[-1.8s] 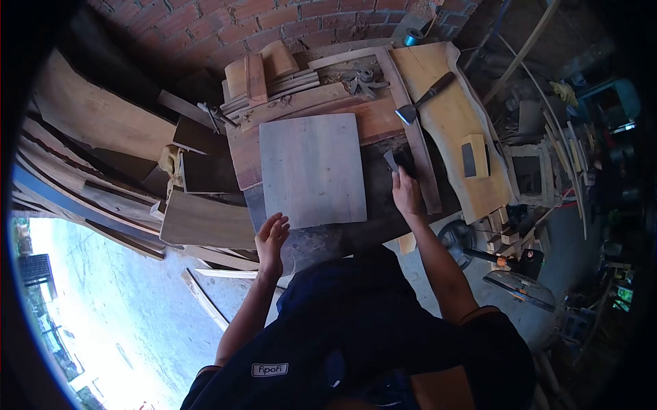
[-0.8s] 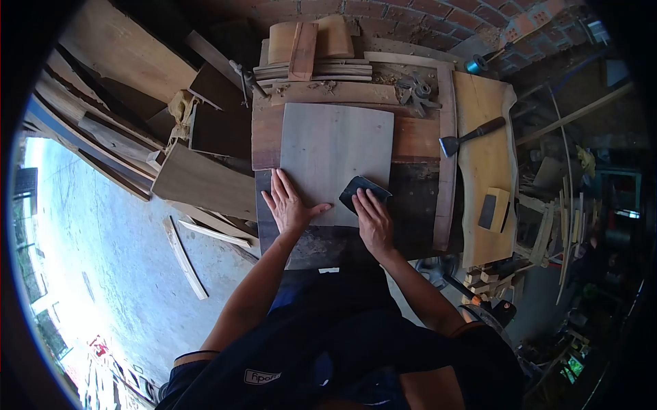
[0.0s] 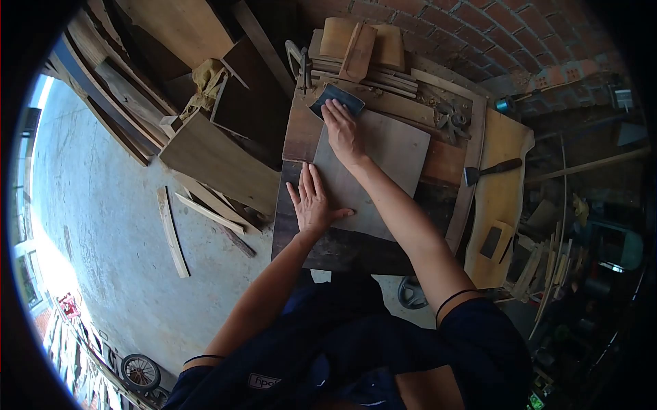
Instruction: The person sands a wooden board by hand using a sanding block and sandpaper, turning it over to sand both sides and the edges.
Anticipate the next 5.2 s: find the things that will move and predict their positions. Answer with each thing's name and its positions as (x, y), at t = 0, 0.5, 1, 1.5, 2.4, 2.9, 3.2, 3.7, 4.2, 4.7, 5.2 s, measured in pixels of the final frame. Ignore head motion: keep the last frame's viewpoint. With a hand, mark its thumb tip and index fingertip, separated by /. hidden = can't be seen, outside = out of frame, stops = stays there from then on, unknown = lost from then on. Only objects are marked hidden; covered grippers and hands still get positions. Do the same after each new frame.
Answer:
dark sandpaper sheet: (336, 105) (333, 127) (335, 138) (334, 121) (423, 137) (384, 143) (385, 176) (390, 228) (388, 205) (376, 142) (349, 110)
right hand: (329, 119)/(325, 105) (329, 143)/(320, 127) (327, 153)/(323, 137) (326, 136)/(323, 120) (408, 146)/(413, 129) (376, 158)/(373, 141) (383, 190)/(376, 175) (382, 240)/(380, 224) (378, 219)/(380, 201) (362, 156)/(363, 139) (333, 126)/(334, 112)

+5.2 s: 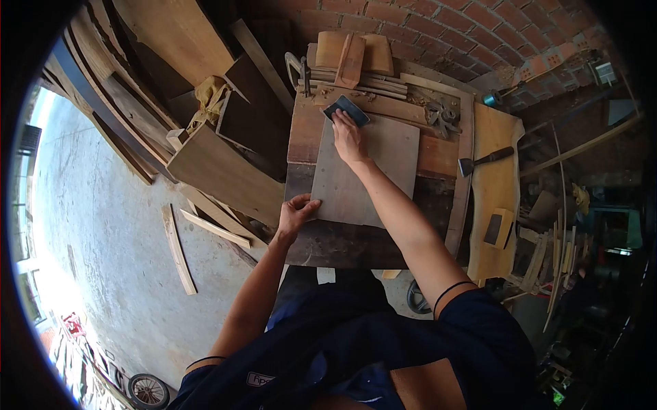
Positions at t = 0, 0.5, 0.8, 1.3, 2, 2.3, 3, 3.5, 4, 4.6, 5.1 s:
dark sandpaper sheet: (346, 113) (338, 121) (339, 174) (345, 146) (377, 212) (409, 122) (406, 142) (409, 123) (374, 128) (370, 121) (448, 193)
right hand: (333, 128)/(332, 115) (331, 134)/(327, 121) (335, 189)/(328, 173) (341, 161)/(337, 146) (375, 218)/(373, 203) (401, 131)/(403, 121) (403, 154)/(405, 142) (403, 134)/(405, 123) (373, 139)/(371, 126) (368, 134)/(366, 121) (443, 201)/(458, 192)

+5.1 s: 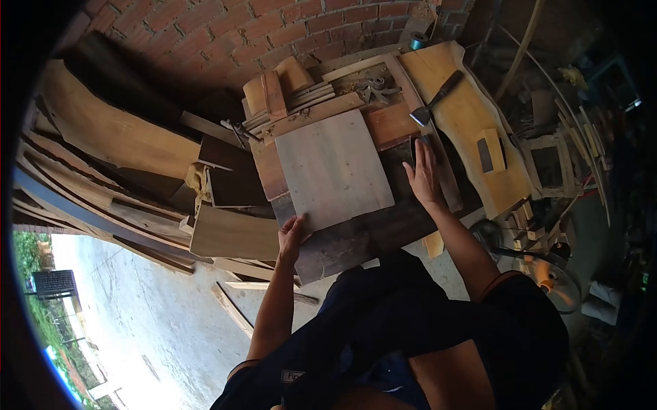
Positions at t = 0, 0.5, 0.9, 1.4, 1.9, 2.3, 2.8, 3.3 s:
square pale wooden board: (333, 169) (348, 183) (355, 191) (356, 187) (387, 173) (387, 169) (385, 176) (371, 133)
left hand: (301, 216)/(303, 217) (317, 218)/(327, 215) (328, 228)/(334, 223) (333, 219)/(324, 222) (366, 209)/(348, 210) (367, 203)/(360, 209) (366, 204)/(366, 208) (309, 187)/(322, 180)
right hand: (409, 159)/(416, 143) (392, 171)/(392, 179) (400, 190)/(404, 197) (401, 197)/(410, 202) (446, 195)/(449, 195) (438, 192)/(443, 183) (430, 180)/(423, 185) (417, 151)/(410, 147)

